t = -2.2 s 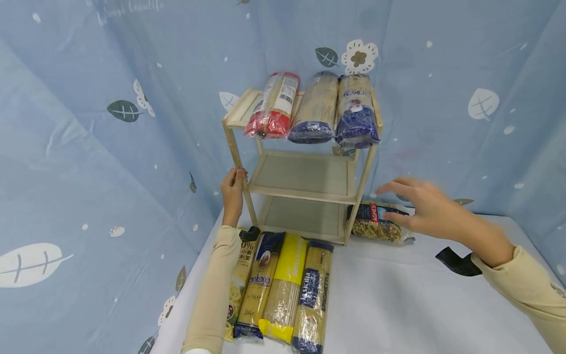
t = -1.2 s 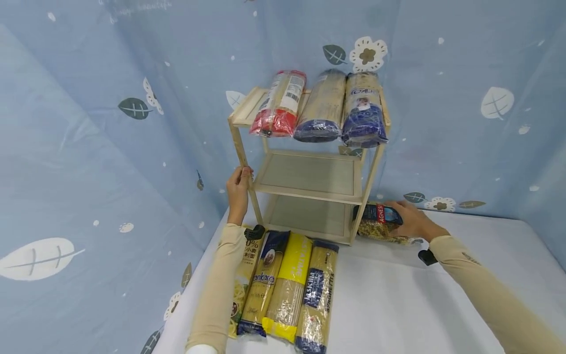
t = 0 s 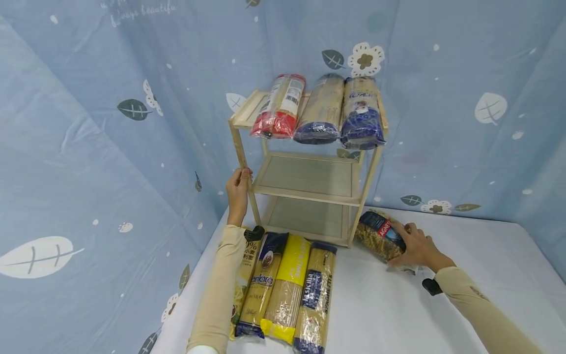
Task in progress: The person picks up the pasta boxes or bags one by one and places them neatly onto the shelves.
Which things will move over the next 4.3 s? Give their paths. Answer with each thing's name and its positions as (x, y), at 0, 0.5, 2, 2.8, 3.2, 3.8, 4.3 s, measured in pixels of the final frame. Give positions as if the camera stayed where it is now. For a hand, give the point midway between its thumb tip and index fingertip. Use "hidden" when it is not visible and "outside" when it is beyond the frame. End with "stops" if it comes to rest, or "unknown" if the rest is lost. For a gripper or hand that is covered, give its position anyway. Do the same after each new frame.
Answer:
Agnesi short pasta bag with dark label: (386, 240) (385, 257) (380, 304) (359, 282) (344, 255) (323, 203) (322, 171)
right hand: (389, 245) (388, 264) (382, 307) (360, 280) (345, 255) (320, 202) (315, 167)

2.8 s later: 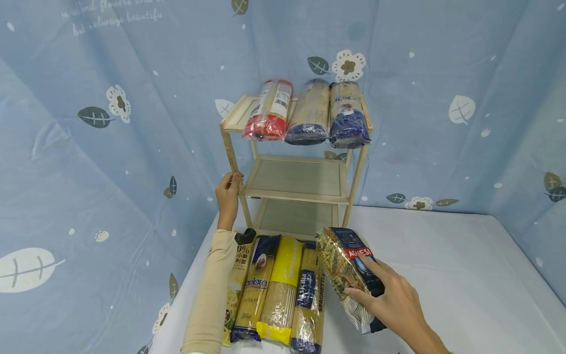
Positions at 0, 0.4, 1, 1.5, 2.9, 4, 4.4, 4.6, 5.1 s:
Agnesi short pasta bag with dark label: (352, 275) (338, 250) (316, 201) (313, 172) (324, 168) stops
right hand: (352, 274) (337, 251) (312, 201) (305, 168) (310, 163) (317, 199) (318, 224) (316, 239) (310, 272)

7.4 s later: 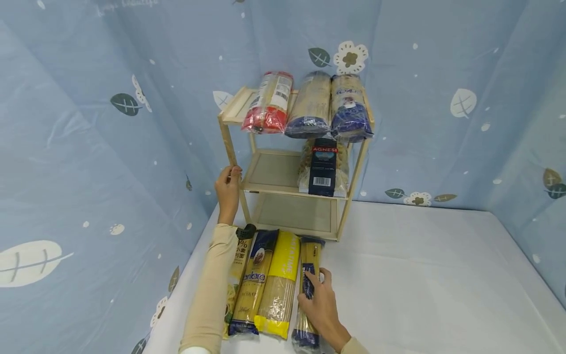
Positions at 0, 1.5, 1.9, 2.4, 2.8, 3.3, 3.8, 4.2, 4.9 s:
La Sicilia spaghetti pack with blue label: (309, 289) (293, 260) (284, 231) (281, 194) (280, 174) (277, 170) stops
left hand: (237, 168) (237, 168) (238, 168) (238, 169) (238, 169) (238, 169) (238, 169) (238, 168) (243, 210)
right hand: (303, 286) (287, 255) (278, 225) (271, 185) (271, 163) (272, 167) (256, 173) (259, 183) (322, 181)

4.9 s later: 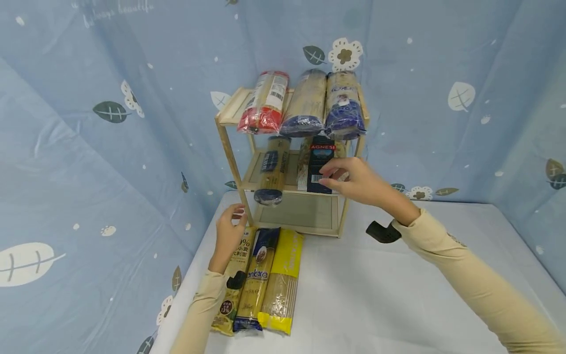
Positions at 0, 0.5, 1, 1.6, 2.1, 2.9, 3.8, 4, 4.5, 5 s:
bright yellow and clear spaghetti pack: (283, 278) (283, 278) (283, 278) (289, 277) (290, 275) (303, 257) (317, 222) (318, 217) (324, 214) (324, 215)
left hand: (243, 210) (274, 255) (294, 300) (296, 287) (290, 282) (301, 266) (318, 225) (320, 220) (325, 219) (329, 222)
right hand: (319, 179) (358, 162) (358, 156) (360, 151) stops

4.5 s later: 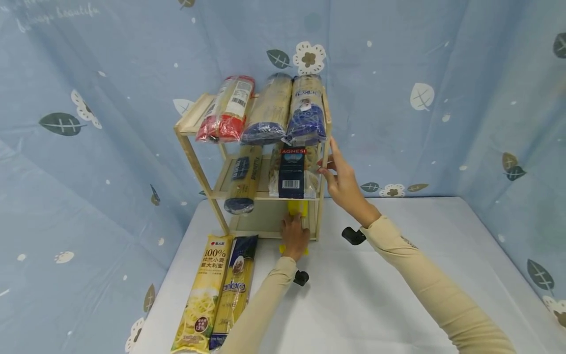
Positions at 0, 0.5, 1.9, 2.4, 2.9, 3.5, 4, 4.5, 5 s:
Ankara spaghetti pack with navy ends: (234, 289) (234, 289) (234, 289) (234, 289) (237, 289) (238, 289) (238, 287) (236, 285) (240, 271)
left hand: (301, 222) (305, 226) (253, 264) (240, 282) (241, 297) (247, 300) (240, 299) (236, 297) (240, 281)

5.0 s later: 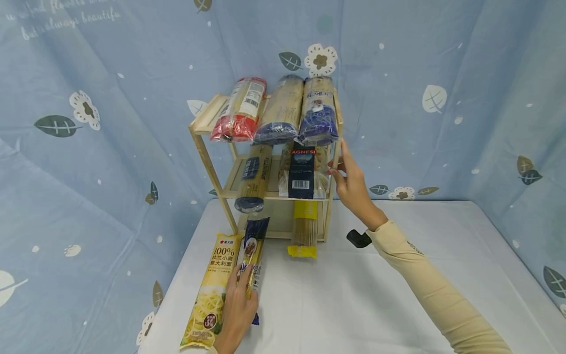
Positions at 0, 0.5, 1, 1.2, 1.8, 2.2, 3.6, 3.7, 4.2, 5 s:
Ankara spaghetti pack with navy ends: (249, 269) (261, 251) (268, 233) (270, 227) (276, 224) (275, 225) stops
left hand: (249, 280) (259, 262) (268, 242) (270, 235) (278, 227) (280, 231) (249, 253) (245, 258) (229, 281) (219, 294)

